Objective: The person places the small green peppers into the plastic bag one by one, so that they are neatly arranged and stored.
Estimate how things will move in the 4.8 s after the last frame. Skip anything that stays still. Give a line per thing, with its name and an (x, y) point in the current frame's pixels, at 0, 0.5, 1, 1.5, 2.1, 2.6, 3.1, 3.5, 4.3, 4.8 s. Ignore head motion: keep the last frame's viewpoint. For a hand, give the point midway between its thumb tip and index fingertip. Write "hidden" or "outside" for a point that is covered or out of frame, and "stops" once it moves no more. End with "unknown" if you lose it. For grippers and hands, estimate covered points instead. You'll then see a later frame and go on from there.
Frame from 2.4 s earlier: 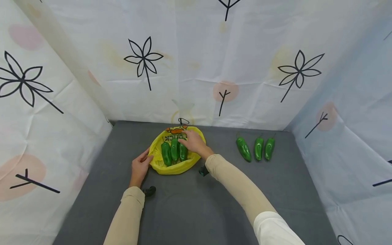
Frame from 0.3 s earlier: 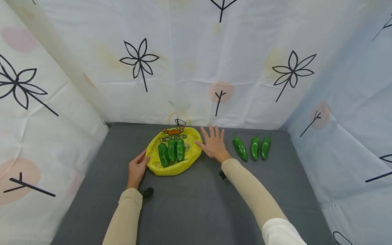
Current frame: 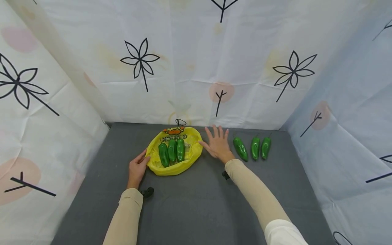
small green pepper: (240, 148) (240, 148) hidden hidden (240, 148) (238, 148) (233, 147) (228, 146) (219, 144) (213, 141)

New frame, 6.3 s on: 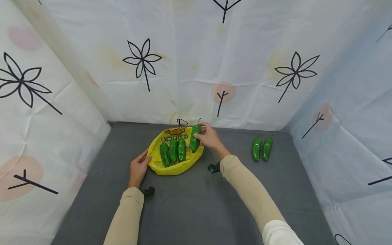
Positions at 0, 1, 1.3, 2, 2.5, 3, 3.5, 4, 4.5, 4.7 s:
small green pepper: (195, 138) (189, 145) stops
right hand: (195, 129) (188, 137) (188, 138) (187, 141) (187, 145) (188, 139) (194, 139) (195, 139) (200, 139) (202, 139)

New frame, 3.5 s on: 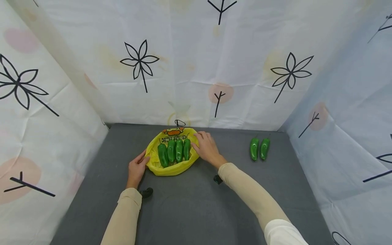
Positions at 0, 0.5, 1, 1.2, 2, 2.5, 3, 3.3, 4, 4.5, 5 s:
right hand: (192, 140) (193, 140) (197, 140) (200, 140) (211, 138) (221, 139) (232, 140) (238, 142) (247, 143) stops

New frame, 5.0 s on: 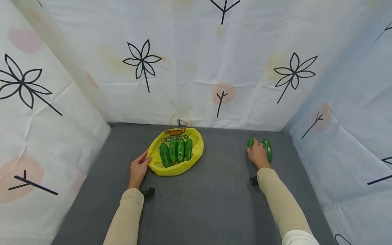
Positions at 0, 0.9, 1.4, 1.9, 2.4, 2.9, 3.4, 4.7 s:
small green pepper: (251, 148) (238, 148) (231, 147) (224, 143) (216, 140) (209, 138) (200, 138) (179, 144)
right hand: (252, 144) (238, 141) (231, 139) (224, 135) (216, 133) (209, 130) (201, 130) (179, 136)

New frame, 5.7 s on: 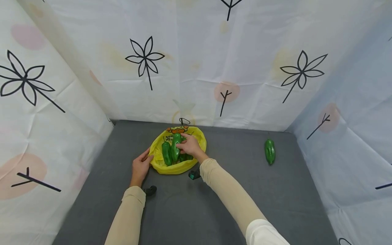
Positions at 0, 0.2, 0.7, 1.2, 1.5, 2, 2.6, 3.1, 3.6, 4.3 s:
right hand: (177, 140) (177, 140) (177, 143) (179, 141) (181, 137) (187, 135) (197, 138) unknown

